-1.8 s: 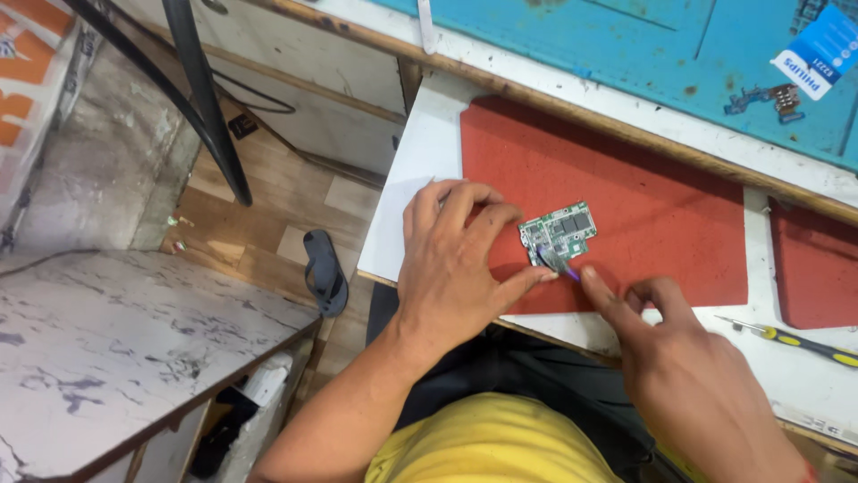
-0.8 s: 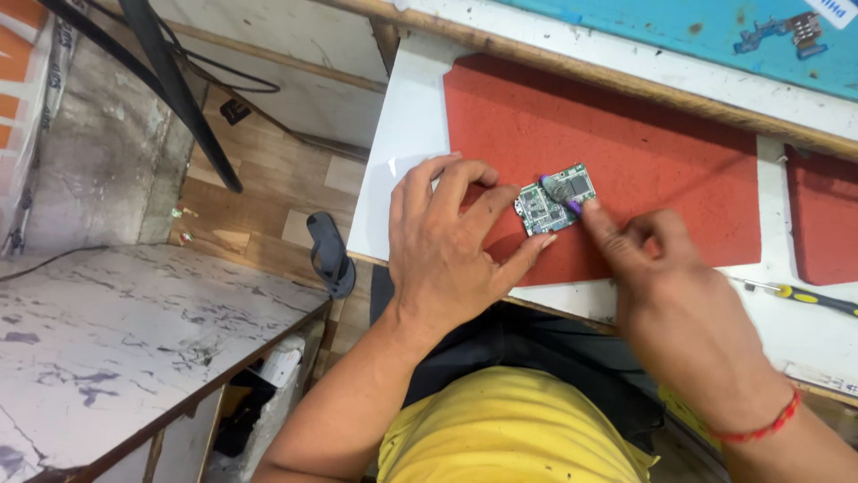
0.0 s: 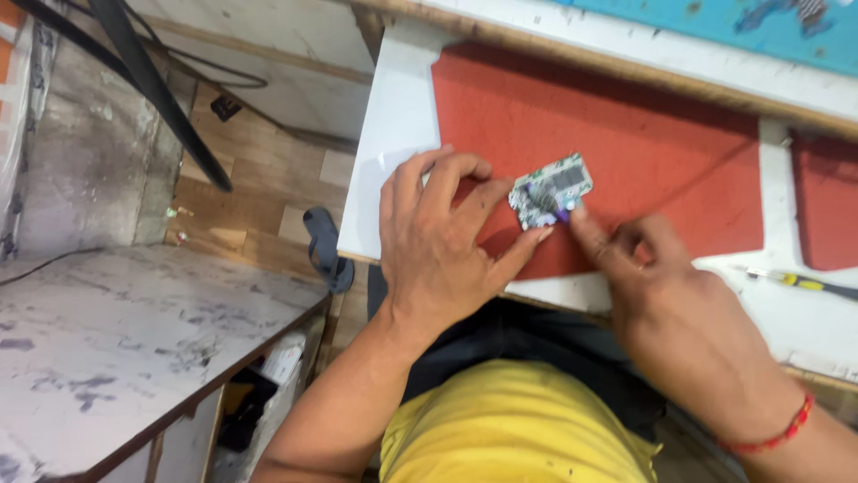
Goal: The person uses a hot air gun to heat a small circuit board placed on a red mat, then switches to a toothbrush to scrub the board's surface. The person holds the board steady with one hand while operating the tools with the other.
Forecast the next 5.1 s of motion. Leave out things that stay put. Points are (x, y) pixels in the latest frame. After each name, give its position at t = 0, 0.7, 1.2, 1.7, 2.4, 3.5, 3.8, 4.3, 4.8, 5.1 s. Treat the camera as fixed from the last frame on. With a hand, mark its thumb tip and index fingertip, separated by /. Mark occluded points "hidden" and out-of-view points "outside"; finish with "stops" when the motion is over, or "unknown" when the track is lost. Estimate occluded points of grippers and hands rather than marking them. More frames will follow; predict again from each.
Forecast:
purple toothbrush: (562, 215) (562, 206) (574, 166) (553, 194) (572, 169) (565, 214) (573, 184) (571, 172) (546, 187) (553, 179)
left hand: (535, 234)/(503, 191) (533, 235)/(501, 191) (532, 238)/(501, 193) (532, 241)/(502, 188) (530, 240)/(497, 195) (530, 235)/(490, 192) (528, 235)/(492, 192) (523, 238)/(495, 190) (504, 252)/(460, 211) (534, 259)/(500, 193)
right hand: (638, 271)/(589, 203) (638, 267)/(586, 191) (626, 241)/(576, 171) (625, 269)/(564, 198) (631, 249)/(579, 184) (629, 271)/(582, 197) (631, 251)/(587, 185) (620, 243)/(578, 181) (605, 253)/(561, 186) (623, 250)/(567, 193)

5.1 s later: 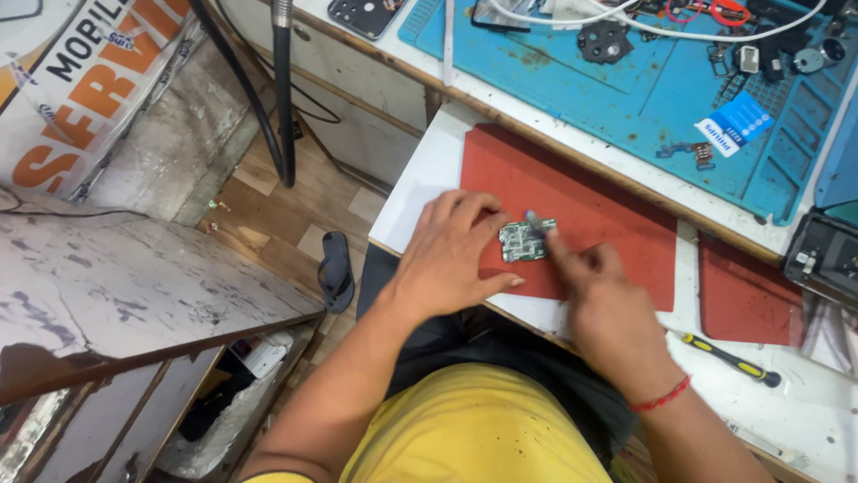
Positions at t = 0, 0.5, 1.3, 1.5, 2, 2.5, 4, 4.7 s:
small green circuit board: (527, 240) (533, 229) (534, 230) (531, 237) (518, 220) (528, 226) (516, 217) (515, 216)
purple toothbrush: (542, 228) (535, 243) (530, 253) (539, 238) (525, 241) (533, 236) (540, 242) (549, 206)
left hand: (515, 277)/(503, 224) (512, 248)/(501, 197) (508, 250)/(505, 198) (512, 253)/(507, 204) (509, 248)/(490, 211) (520, 253)/(499, 219) (508, 246)/(485, 209) (502, 242)/(483, 201)
right hand: (579, 291)/(549, 240) (574, 298)/(544, 246) (567, 305)/(538, 249) (571, 294)/(543, 238) (552, 287)/(532, 229) (572, 297)/(553, 233) (582, 287)/(554, 229) (572, 278)/(543, 223)

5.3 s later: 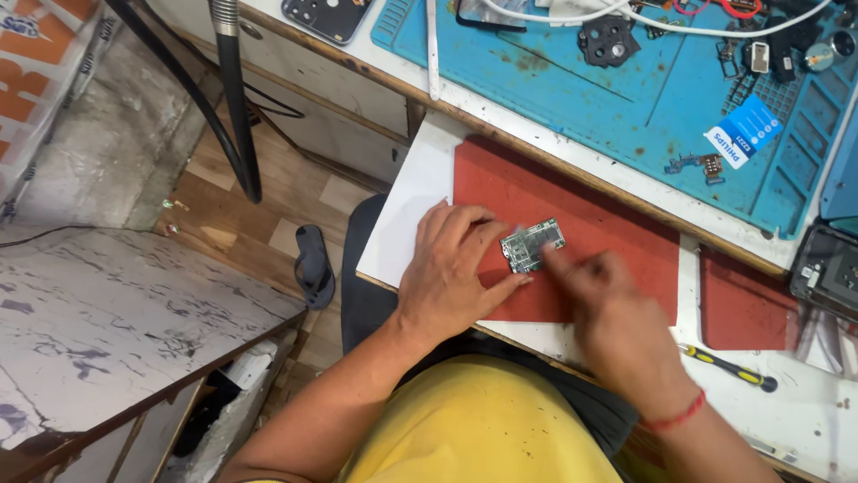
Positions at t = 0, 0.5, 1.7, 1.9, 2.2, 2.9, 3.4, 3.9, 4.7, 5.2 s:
purple toothbrush: (542, 248) (515, 239) (557, 226) (554, 233) (550, 235) (555, 228) (519, 246) (545, 232) stops
right hand: (590, 296)/(554, 240) (568, 307)/(533, 254) (590, 301)/(555, 241) (591, 311)/(558, 251) (595, 316)/(564, 250) (585, 301)/(550, 246) (570, 311)/(532, 254) (585, 291)/(555, 238) (578, 298)/(554, 240) (571, 301)/(546, 247)

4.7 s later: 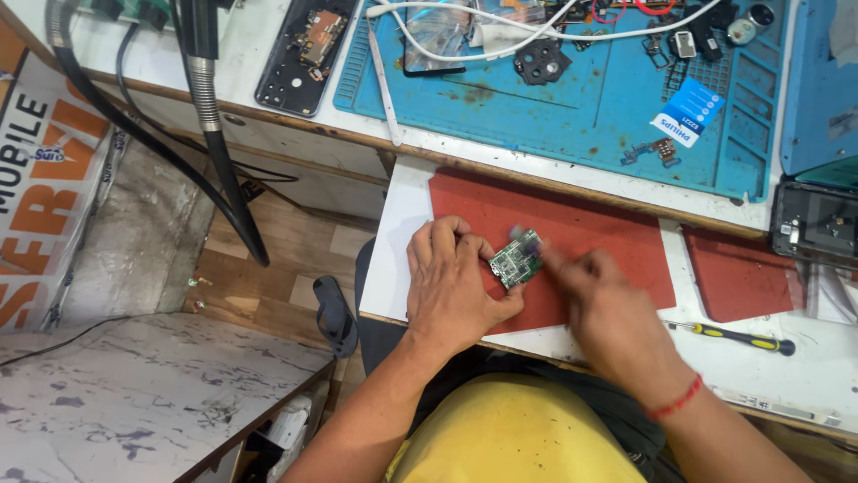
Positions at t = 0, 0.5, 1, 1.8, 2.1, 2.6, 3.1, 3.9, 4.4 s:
small green circuit board: (517, 259) (514, 264) (522, 260) (524, 252) (503, 230) (518, 259) (525, 269) (526, 262) (521, 261)
purple toothbrush: (532, 246) (533, 244) (544, 241) (546, 271) (523, 271) (540, 261) (538, 281) (516, 275) (513, 271)
left hand: (515, 292)/(484, 257) (513, 291)/(482, 255) (520, 293)/(491, 260) (515, 285)/(490, 243) (513, 282)/(485, 235) (510, 282)/(491, 229) (517, 291)/(490, 238) (510, 291)/(486, 242) (511, 293)/(484, 256)
right hand: (578, 297)/(543, 246) (572, 301)/(537, 254) (593, 303)/(555, 249) (600, 318)/(552, 268) (587, 307)/(535, 261) (589, 317)/(548, 272) (568, 313)/(536, 272) (567, 304)/(529, 262) (580, 320)/(533, 263)

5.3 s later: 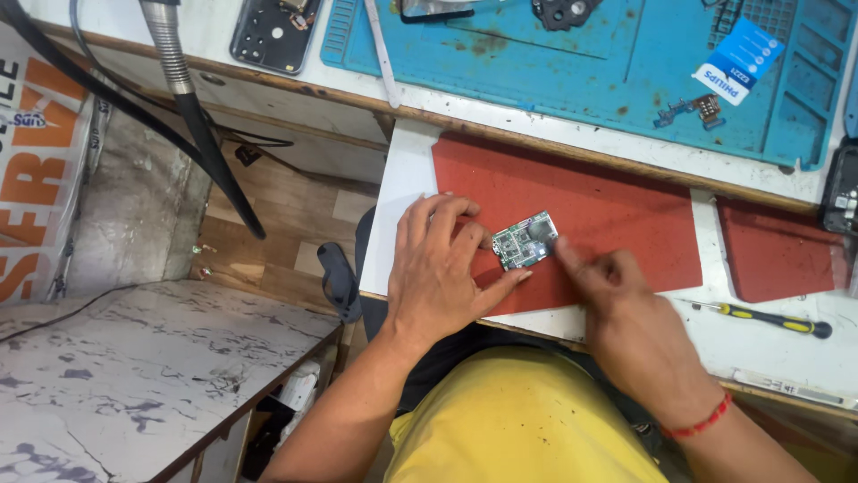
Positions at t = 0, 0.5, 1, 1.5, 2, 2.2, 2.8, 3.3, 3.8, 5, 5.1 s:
small green circuit board: (524, 241) (523, 242) (527, 240) (525, 242) (555, 244) (543, 246) (545, 242) (548, 249) stops
purple toothbrush: (550, 240) (551, 227) (539, 231) (599, 227) (598, 224) (569, 226) (553, 270) (535, 256) (550, 267) (563, 257) (562, 267)
left hand: (522, 274)/(483, 244) (522, 275)/(491, 234) (524, 279)/(488, 221) (489, 251)/(510, 221) (541, 276)/(553, 212) (540, 276)/(516, 223) (528, 275)/(504, 256) (525, 273)/(503, 236) (529, 279)/(511, 247) stops
right hand: (597, 294)/(561, 229) (590, 295)/(547, 236) (588, 298)/(544, 244) (609, 262)/(600, 224) (613, 258)/(618, 228) (603, 287)/(581, 239) (595, 311)/(558, 254) (596, 307)/(556, 252) (608, 307)/(576, 257) (609, 313)/(574, 255) (620, 316)/(580, 257)

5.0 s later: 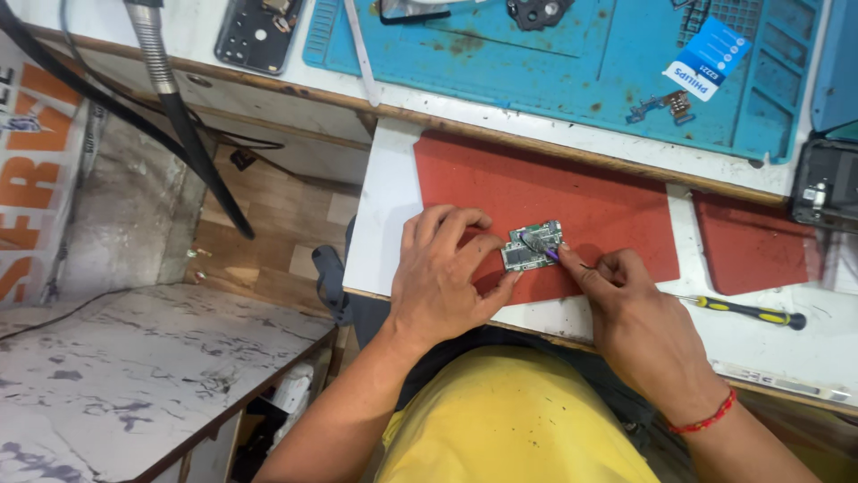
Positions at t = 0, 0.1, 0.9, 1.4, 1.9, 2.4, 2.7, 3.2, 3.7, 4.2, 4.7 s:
small green circuit board: (532, 247) (538, 244) (538, 246) (539, 245) (540, 244) (551, 242) (527, 204) (517, 231) (510, 232) (505, 233) (513, 234)
purple toothbrush: (551, 254) (550, 263) (537, 259) (552, 252) (567, 240) (638, 234) (631, 240) (596, 226) (548, 214) (533, 237) (530, 236)
left hand: (513, 275)/(499, 244) (512, 277)/(500, 246) (509, 277)/(499, 237) (511, 278)/(505, 229) (512, 279)/(507, 231) (556, 254)/(563, 220) (516, 206)/(503, 180) (510, 273)/(483, 215) (502, 264)/(480, 224) (502, 264)/(477, 221) (506, 268)/(475, 232)
right hand: (596, 309)/(562, 252) (607, 312)/(568, 254) (587, 308)/(546, 251) (593, 308)/(554, 252) (614, 292)/(585, 241) (645, 262)/(646, 232) (644, 264)/(646, 236) (620, 280)/(607, 229) (597, 285)/(552, 227) (579, 298)/(541, 245) (574, 283)/(539, 241)

